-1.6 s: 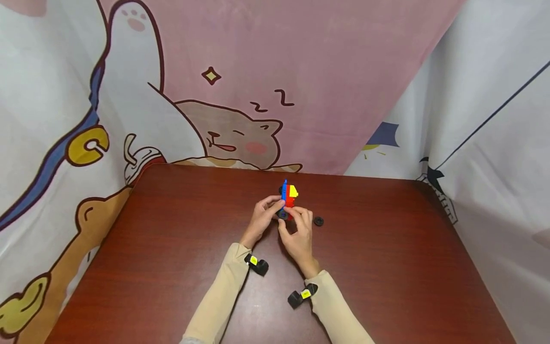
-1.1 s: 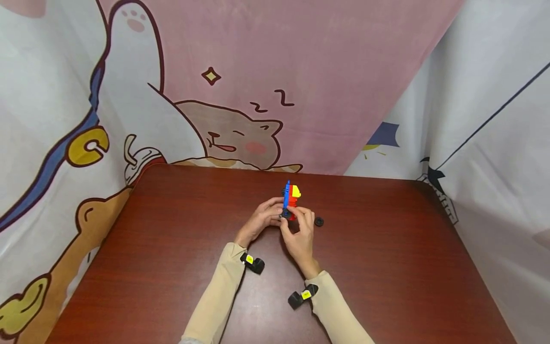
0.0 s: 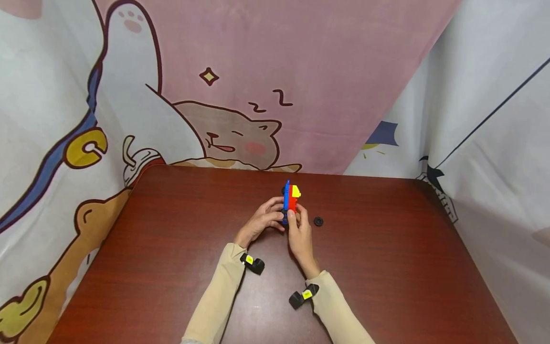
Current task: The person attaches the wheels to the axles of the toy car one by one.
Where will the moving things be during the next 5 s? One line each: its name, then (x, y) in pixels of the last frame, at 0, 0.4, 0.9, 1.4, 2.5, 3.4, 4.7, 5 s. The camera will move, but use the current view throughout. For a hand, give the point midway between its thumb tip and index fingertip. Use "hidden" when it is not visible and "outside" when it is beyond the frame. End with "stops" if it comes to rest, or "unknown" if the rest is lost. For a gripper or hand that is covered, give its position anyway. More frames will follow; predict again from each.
red, blue and yellow toy car: (291, 202) (291, 202) (292, 202) (292, 202) (292, 205) (286, 212) stops
right hand: (298, 207) (299, 208) (298, 208) (298, 208) (300, 211) (294, 214) (327, 217) (323, 221)

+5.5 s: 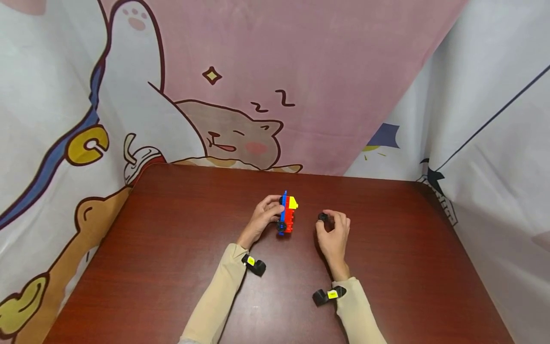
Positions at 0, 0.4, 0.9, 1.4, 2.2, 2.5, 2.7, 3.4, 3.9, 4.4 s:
black toy wheel: (323, 218) (323, 215) (315, 212) (305, 208) (288, 205) (288, 204) (287, 203) (288, 204) (287, 206) (287, 208)
right hand: (328, 218) (329, 215) (320, 212) (309, 207) (294, 204) (293, 203) (293, 204) (294, 204) (295, 204) (300, 202)

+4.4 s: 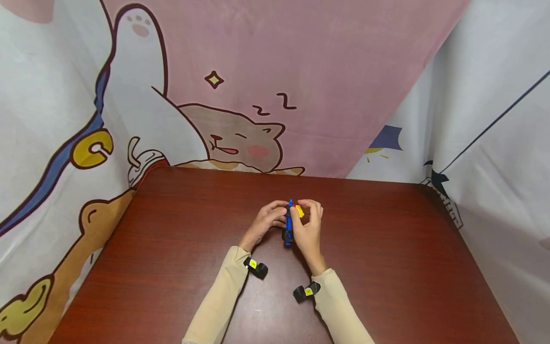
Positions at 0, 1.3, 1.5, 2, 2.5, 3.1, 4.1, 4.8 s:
red, blue and yellow toy car: (290, 223) (289, 226) (290, 226) (290, 226) (288, 222) (282, 219) (291, 216) (293, 210)
black toy wheel: (286, 236) (286, 238) (285, 238) (286, 236) (281, 234) (273, 228) (283, 226) hidden
black toy wheel: (289, 211) (289, 214) (289, 214) (289, 213) (283, 208) hidden (283, 203) (286, 200)
right hand: (302, 205) (300, 209) (300, 209) (300, 208) (303, 208) (297, 218) (304, 214) (303, 208)

